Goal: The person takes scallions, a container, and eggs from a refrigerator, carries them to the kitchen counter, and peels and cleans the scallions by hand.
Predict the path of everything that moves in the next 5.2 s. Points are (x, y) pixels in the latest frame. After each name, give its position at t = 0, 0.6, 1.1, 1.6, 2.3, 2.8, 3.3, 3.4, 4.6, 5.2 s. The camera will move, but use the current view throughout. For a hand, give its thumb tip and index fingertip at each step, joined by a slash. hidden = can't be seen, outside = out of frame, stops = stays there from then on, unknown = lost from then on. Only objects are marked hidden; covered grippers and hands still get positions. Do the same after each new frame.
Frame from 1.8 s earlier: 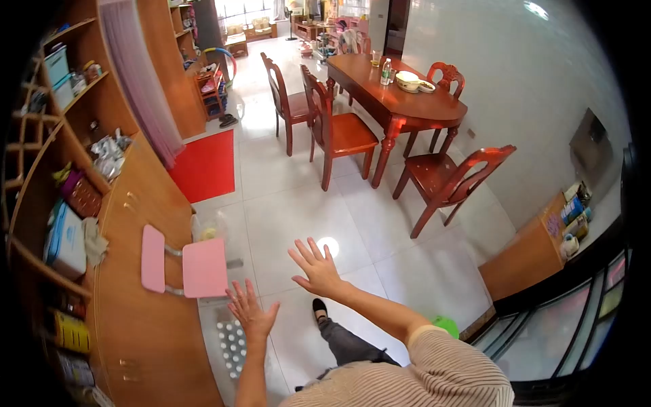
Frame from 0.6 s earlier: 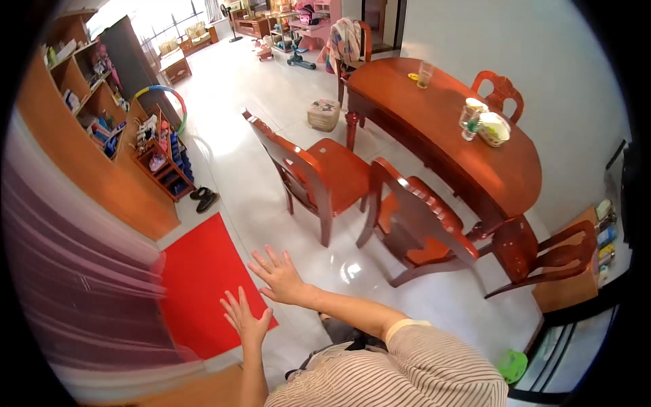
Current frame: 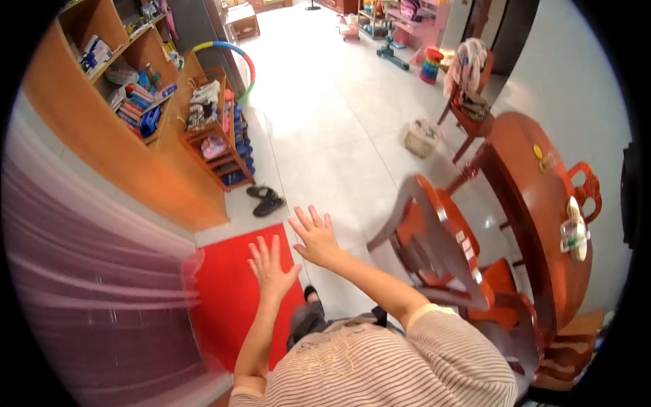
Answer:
left hand: (299, 268)/(274, 237) (292, 100)/(283, 84) (275, 57)/(267, 51) (273, 33)/(265, 31) (251, 25)/(242, 25) (252, 42)/(246, 45) (247, 63)/(244, 67) (245, 72)/(242, 77) (207, 92)/(195, 98) (249, 35)/(242, 35)
right hand: (297, 247)/(291, 219) (291, 88)/(292, 73) (284, 44)/(283, 36) (280, 25)/(278, 20) (248, 32)/(241, 31) (237, 43)/(227, 41) (178, 57)/(169, 55) (160, 66)/(151, 63) (182, 72)/(175, 74) (255, 27)/(252, 27)

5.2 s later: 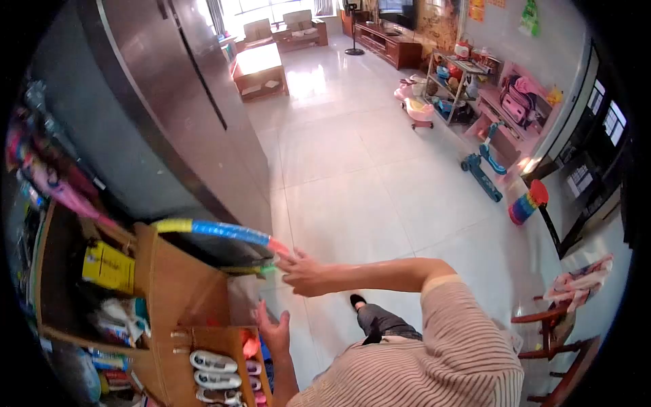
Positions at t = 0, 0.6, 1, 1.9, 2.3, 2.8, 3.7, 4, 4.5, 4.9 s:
steel refrigerator door: (222, 86) (222, 86) (222, 86) (192, 79) (230, 57) (267, 43) (253, 71) stops
clear plastic vegetable drawer: hidden hidden hidden hidden hidden (238, 181) (238, 181) (238, 181) (240, 175) (249, 168)
left hand: (285, 314)/(264, 302) (273, 169)/(259, 160) (239, 110)/(228, 108) (223, 103)/(214, 110) (279, 94)/(272, 92) (300, 101)/(295, 103) (256, 144)/(254, 149) (247, 156)/(246, 161) (228, 157)/(228, 161) (242, 151)/(241, 152)
right hand: (298, 290)/(289, 277) (281, 156)/(276, 149) (229, 106)/(222, 103) (217, 111)/(205, 109) (270, 87)/(272, 85) (298, 56)/(295, 58) (299, 70)/(300, 72) (288, 125)/(290, 126) (230, 146)/(228, 148) (243, 138)/(242, 139)

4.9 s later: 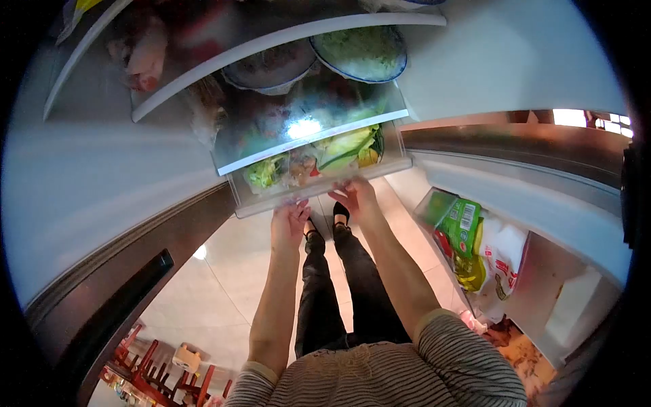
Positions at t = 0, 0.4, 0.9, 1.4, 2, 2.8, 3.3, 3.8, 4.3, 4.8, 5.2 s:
clear plastic vegetable drawer: (318, 165) (323, 184) stops
pale green lettuce head: (346, 148) (346, 148) (373, 144) (352, 151) (351, 165) (362, 155) (362, 155) (354, 159) (349, 160) (325, 155) (319, 153)
broccoli head: (264, 171) (264, 171) (264, 171) (264, 171) (264, 171) (271, 191) (284, 180) (294, 176) stops
left hand: (291, 206)/(293, 200) (303, 224)/(306, 218) (371, 162)/(361, 136) (349, 166)/(326, 143) (318, 179)/(305, 150) (276, 203)/(255, 190) (282, 192)/(269, 166) (319, 111)/(301, 96) (288, 150)/(288, 151) (329, 164)/(320, 147) (376, 143)/(378, 134)
right hand: (349, 187)/(348, 181) (440, 235)/(439, 230) (408, 234)/(409, 227) (382, 155)/(387, 142) (364, 151)/(372, 135) (322, 178)/(310, 169) (318, 180)/(309, 170) (369, 140)/(385, 132) (353, 135)/(373, 132) (322, 148)/(341, 139) (345, 148)/(331, 142)

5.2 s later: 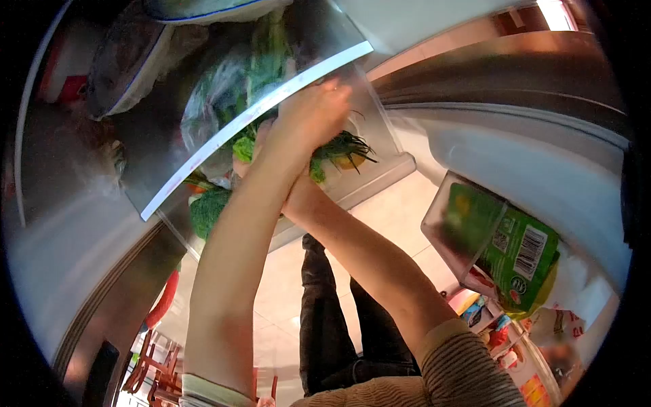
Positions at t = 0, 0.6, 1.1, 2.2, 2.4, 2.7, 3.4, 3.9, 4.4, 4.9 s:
pale green lettuce head: (249, 153) (273, 169) (294, 185) (300, 149) (308, 144) (311, 127) (304, 160) (300, 157) (308, 146) (307, 161)
cauliflower piece: (259, 145) (259, 145) (259, 145) (259, 145) (259, 145) (259, 145) (255, 154) (193, 160) (232, 161) (262, 154)
red chili pepper: hidden hidden hidden hidden hidden hidden (295, 127) (300, 117) (259, 142) (282, 130)
left hand: (333, 109)/(334, 94) (311, 122)/(299, 110) (306, 135)/(292, 129) (222, 104)/(202, 91) (213, 103)/(197, 92) (217, 108)/(199, 95) (243, 159)/(235, 149) (180, 170)/(171, 165) (233, 171)/(222, 147) (262, 170)/(261, 163)
right hand: (276, 135)/(256, 132) (273, 186)/(273, 183) (308, 96)/(312, 93) (300, 106)/(308, 96) (315, 100)/(322, 91) (281, 153)/(272, 120) (332, 165)/(319, 151) (340, 162)/(328, 144) (285, 173)/(277, 166) (315, 153)/(312, 142)

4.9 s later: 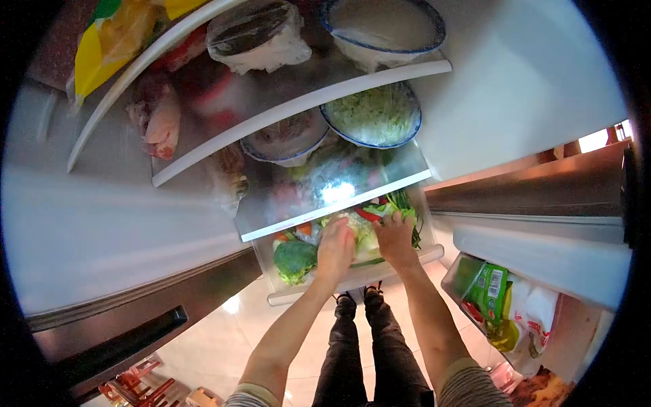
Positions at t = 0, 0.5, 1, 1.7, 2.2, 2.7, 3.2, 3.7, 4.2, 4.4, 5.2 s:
scallions in a clear plastic bag: hidden hidden hidden hidden hidden hidden (319, 185) (314, 186) (297, 199) (311, 243) (352, 243)
clear bag of green vegetables: (341, 178) (341, 178) (341, 178) (341, 178) (359, 183) (346, 191) (355, 200) (357, 201) (355, 200) (354, 198) (352, 183)
left hand: (350, 236)/(350, 232) (362, 246)/(359, 245) (356, 238)/(353, 235) (367, 221)/(365, 204) (356, 201)/(358, 182) (372, 219)/(375, 206) (335, 159)/(327, 154) (333, 176)/(328, 168) (319, 216)/(315, 207) (310, 239)/(301, 234) (360, 287)/(356, 267)
right hand: (382, 234)/(382, 227) (382, 216)/(389, 202) (390, 195)/(391, 197) (390, 197)/(393, 199) (385, 188)/(391, 183) (347, 173)/(349, 153) (363, 189)/(367, 178) (363, 189)/(367, 179) (362, 186)/(367, 175) (359, 186)/(363, 172) (376, 237)/(376, 221)

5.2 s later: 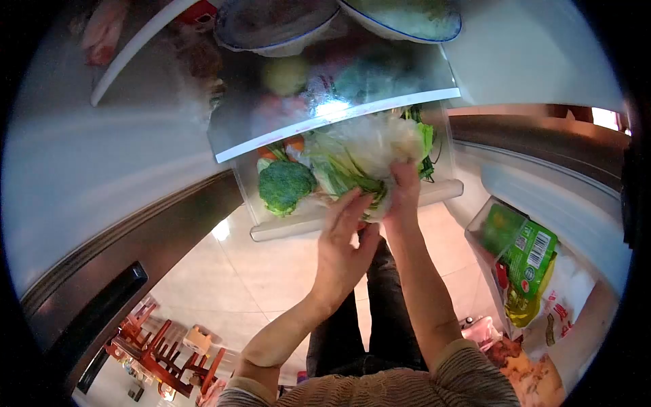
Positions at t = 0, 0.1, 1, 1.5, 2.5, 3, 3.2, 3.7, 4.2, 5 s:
scallions in a clear plastic bag: (361, 165) (369, 170) (322, 246) (291, 262) (259, 295) (262, 299) (260, 298) (269, 297) (276, 298) (286, 294)
red chili pepper: (382, 133) (382, 133) (382, 133) (382, 133) (382, 133) (382, 133) (382, 133) hidden hidden (360, 122)
left hand: (370, 227)/(368, 199) (351, 222)/(349, 198) (323, 255)/(311, 204) (297, 271)/(288, 238) (241, 304)/(268, 286) (250, 306)/(273, 284) (249, 310)/(273, 285) (256, 304)/(282, 281) (266, 305)/(284, 284) (273, 301)/(299, 284)
right hand: (392, 161)/(392, 141) (409, 165)/(404, 143) (343, 220)/(329, 199) (341, 212)/(338, 205) (345, 238)/(349, 238) (386, 134)/(387, 129) (387, 134)/(387, 127) (372, 123)/(376, 101) (366, 106)/(363, 106) (375, 110)/(377, 108)

